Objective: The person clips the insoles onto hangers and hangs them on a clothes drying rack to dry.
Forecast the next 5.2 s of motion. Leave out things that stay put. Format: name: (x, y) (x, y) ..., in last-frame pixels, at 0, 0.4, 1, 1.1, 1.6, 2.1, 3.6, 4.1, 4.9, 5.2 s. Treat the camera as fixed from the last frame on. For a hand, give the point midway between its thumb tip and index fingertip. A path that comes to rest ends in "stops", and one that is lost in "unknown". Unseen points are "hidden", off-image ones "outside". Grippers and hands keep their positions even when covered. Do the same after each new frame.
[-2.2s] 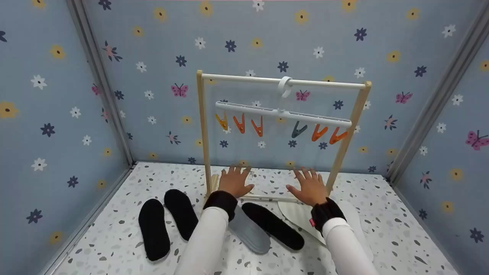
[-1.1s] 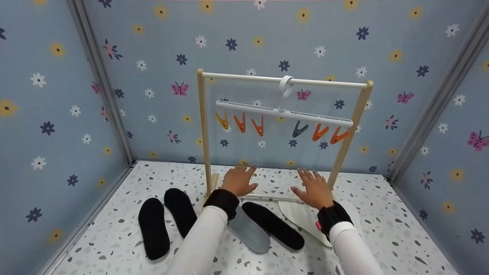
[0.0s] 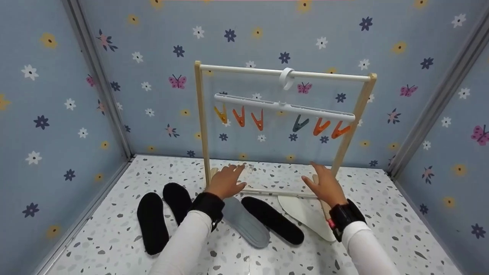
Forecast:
left hand: (239, 172) (231, 176) (219, 182) (217, 181) (206, 191) (193, 194) (135, 214) (134, 214) (139, 215) (140, 215)
right hand: (301, 167) (309, 163) (325, 152) (329, 149) (333, 138) (335, 133) (334, 127) stops

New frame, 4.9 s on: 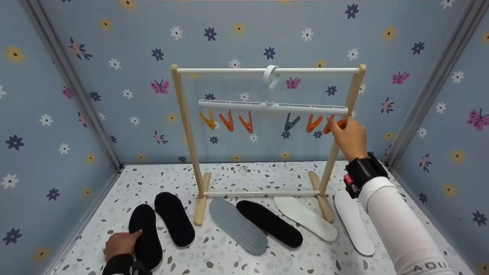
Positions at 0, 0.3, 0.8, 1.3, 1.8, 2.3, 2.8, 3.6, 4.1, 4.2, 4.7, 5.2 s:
black insole: (146, 236) (146, 237) (144, 237) (144, 238) (144, 238) (145, 236) (144, 237) (147, 232) (159, 226) (163, 224) (181, 223) (204, 223)
left hand: (130, 230) (131, 230) (129, 230) (128, 229) (126, 231) (127, 231) (124, 233) (126, 224) (138, 217) (142, 215) (159, 210) (183, 207)

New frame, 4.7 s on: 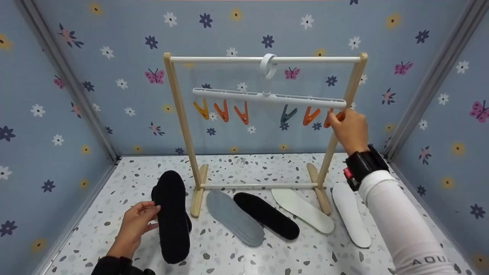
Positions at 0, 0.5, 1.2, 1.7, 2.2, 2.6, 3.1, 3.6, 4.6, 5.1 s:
black insole: (173, 217) (196, 217) (219, 216) (237, 214) (251, 212) (268, 208) (280, 200) (289, 196) (304, 186) (305, 179)
left hand: (155, 202) (179, 199) (203, 196) (222, 195) (235, 192) (252, 187) (265, 181) (273, 177) (289, 168) (292, 164)

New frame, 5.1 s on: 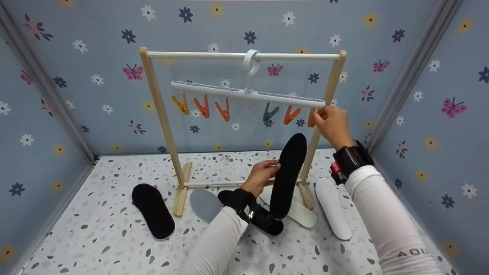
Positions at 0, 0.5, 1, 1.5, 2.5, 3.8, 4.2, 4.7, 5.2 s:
black insole: (288, 176) (291, 170) (292, 167) (295, 167) (298, 163) (294, 156) stops
left hand: (275, 161) (279, 155) (282, 153) (285, 154) (288, 150) (283, 152) (277, 155) (266, 163) (246, 177)

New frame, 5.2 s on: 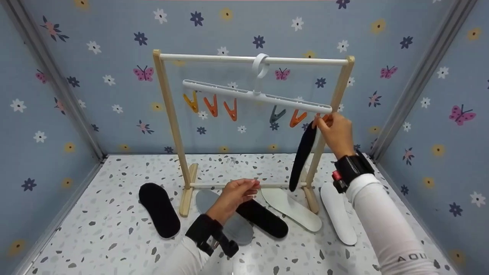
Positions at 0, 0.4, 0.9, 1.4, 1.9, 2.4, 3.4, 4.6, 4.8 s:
left hand: (252, 179) (234, 191) (210, 200) (194, 203) (175, 206) (157, 207) (145, 208) (148, 213) (148, 212)
right hand: (313, 117) (312, 118) (309, 119) (308, 120) (307, 122) (309, 127) (301, 142) (289, 131) (289, 126)

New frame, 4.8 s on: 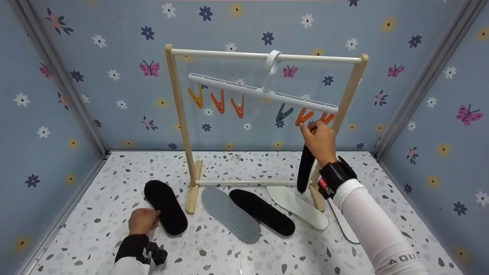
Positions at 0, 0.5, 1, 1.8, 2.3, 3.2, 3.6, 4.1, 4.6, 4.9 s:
black insole: (166, 208) (164, 208) (162, 208) (159, 208) (161, 208) (187, 208) (197, 206) (212, 204) (230, 201) (240, 197)
left hand: (154, 209) (152, 208) (149, 208) (147, 210) (147, 210) (171, 208) (181, 205) (196, 203) (214, 199) (224, 195)
right hand: (299, 124) (296, 116) (292, 115) (298, 113) stops

